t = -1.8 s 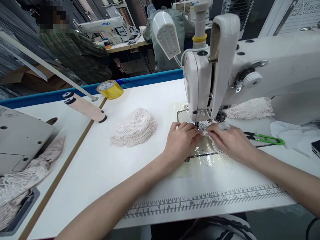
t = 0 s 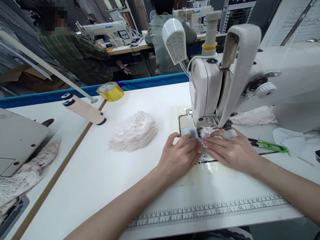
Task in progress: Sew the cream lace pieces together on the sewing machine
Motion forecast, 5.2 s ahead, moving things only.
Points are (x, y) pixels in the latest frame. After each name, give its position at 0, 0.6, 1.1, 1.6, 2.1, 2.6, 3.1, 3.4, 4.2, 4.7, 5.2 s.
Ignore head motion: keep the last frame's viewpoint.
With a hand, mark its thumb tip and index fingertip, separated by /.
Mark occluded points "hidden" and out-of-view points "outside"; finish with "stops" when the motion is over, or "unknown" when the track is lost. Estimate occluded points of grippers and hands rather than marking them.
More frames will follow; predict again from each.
cream lace piece: (204, 138) (203, 142) (204, 144) (207, 148) (200, 141) (197, 137) (195, 136) (194, 137) (201, 138) (198, 141) (200, 141)
left hand: (201, 150)/(202, 145) (199, 145)/(200, 141) (201, 148)/(203, 142) (199, 153)/(195, 147) (197, 149)/(197, 136) (205, 157)/(206, 147) (205, 156)/(205, 147) (198, 155)/(201, 149) (203, 139)/(200, 137) (196, 140)/(200, 138) (203, 140)/(202, 138)
right hand: (208, 148)/(205, 144) (208, 145)/(204, 137) (211, 141)/(205, 136) (227, 135)/(217, 140) (222, 148)/(203, 147) (222, 147)/(206, 148) (222, 147)/(206, 149) (215, 146)/(204, 144) (208, 135)/(208, 137) (210, 139)/(205, 136) (209, 138)/(207, 136)

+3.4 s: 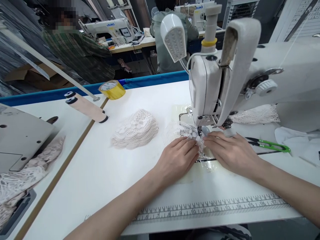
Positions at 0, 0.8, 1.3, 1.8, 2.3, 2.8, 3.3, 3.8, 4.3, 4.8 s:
cream lace piece: (194, 136) (201, 137) (198, 139) (200, 139) (200, 138) (200, 138) (201, 137) (200, 138) stops
left hand: (198, 153)/(201, 148) (203, 138)/(200, 136) (196, 138)/(200, 137) (203, 139)/(202, 136) (203, 139)/(203, 138) (202, 138)/(202, 136) (200, 136)/(201, 137) (203, 138)/(201, 139) (199, 140)/(201, 141) (200, 152)/(204, 145)
right hand: (215, 145)/(204, 143) (208, 134)/(208, 136) (210, 138)/(206, 135) (209, 137)/(207, 135) (208, 136)/(207, 136) (207, 136)/(208, 137) (207, 135)/(207, 136) (207, 136)/(206, 137) (207, 142)/(205, 143) (210, 150)/(207, 151)

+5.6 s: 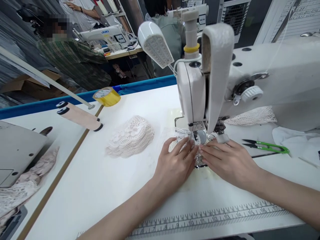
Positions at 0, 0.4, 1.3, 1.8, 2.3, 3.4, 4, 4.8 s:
cream lace piece: (196, 145) (194, 143) (190, 140) (190, 139) (186, 134) (177, 163) (109, 149) (126, 135)
left hand: (195, 156)/(200, 148) (194, 151)/(199, 144) (196, 154)/(198, 147) (196, 157)/(198, 148) (194, 150)/(196, 141) (172, 165)/(170, 172) (95, 138)/(108, 143) (106, 130)/(110, 121)
right hand: (206, 155)/(201, 153) (204, 152)/(200, 145) (203, 150)/(200, 142) (210, 146)/(200, 142) (209, 145)/(201, 140) (190, 165)/(178, 154) (113, 141)/(126, 143) (146, 130)/(144, 123)

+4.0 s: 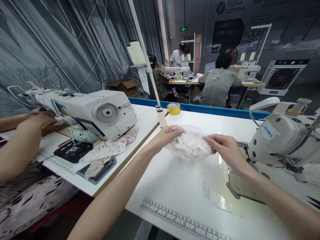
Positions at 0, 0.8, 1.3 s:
left hand: (185, 132)/(184, 139) (181, 130)/(183, 125) (235, 182)/(224, 185)
right hand: (206, 138)/(202, 143) (209, 141)/(206, 135) (298, 175)/(284, 170)

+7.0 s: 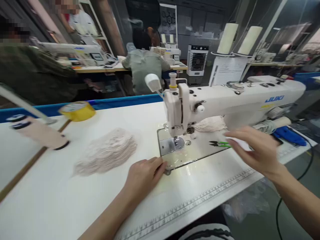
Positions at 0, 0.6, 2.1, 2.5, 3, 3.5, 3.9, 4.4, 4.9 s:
cream lace piece: hidden (204, 127) (173, 180) (174, 180) (175, 180) (177, 180) (175, 190) (185, 174) (186, 170)
left hand: (164, 162)/(158, 171) (165, 161)/(156, 172) (176, 162)/(173, 163) (172, 163)/(170, 166) (174, 164)/(172, 167) (173, 166)/(180, 158) (178, 172)/(180, 173) (176, 163)/(180, 158) (181, 166)/(182, 158)
right hand: (230, 143)/(225, 136) (205, 125)/(204, 128) (178, 161)/(179, 161) (183, 162)/(176, 159) (184, 165)/(177, 164) (187, 168)/(184, 176) (189, 169)/(188, 175) (181, 153)/(183, 156) (183, 151)/(177, 144)

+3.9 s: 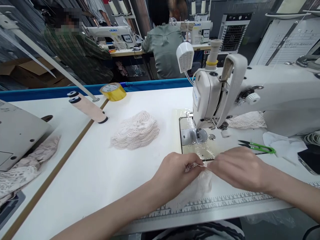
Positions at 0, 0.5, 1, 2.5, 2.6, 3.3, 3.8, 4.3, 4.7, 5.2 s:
cream lace piece: (196, 185) (205, 169) (207, 165) (203, 153) (203, 153) (203, 144) (204, 144) (203, 141) (202, 145) (200, 143)
left hand: (200, 166)/(202, 168) (197, 155)/(202, 151) (203, 160)/(205, 151) (203, 153)/(202, 142) (203, 153)/(202, 142) (201, 155)/(201, 150) (195, 148)/(196, 148) (202, 146)/(189, 153) (199, 157)/(205, 153) (197, 155)/(204, 150)
right hand: (214, 167)/(212, 173) (203, 145)/(204, 148) (205, 144)/(200, 135) (208, 144)/(204, 136) (208, 144)/(204, 135) (210, 149)/(205, 144) (212, 152)/(207, 148) (211, 141)/(206, 140) (210, 152)/(209, 157) (211, 148)/(207, 154)

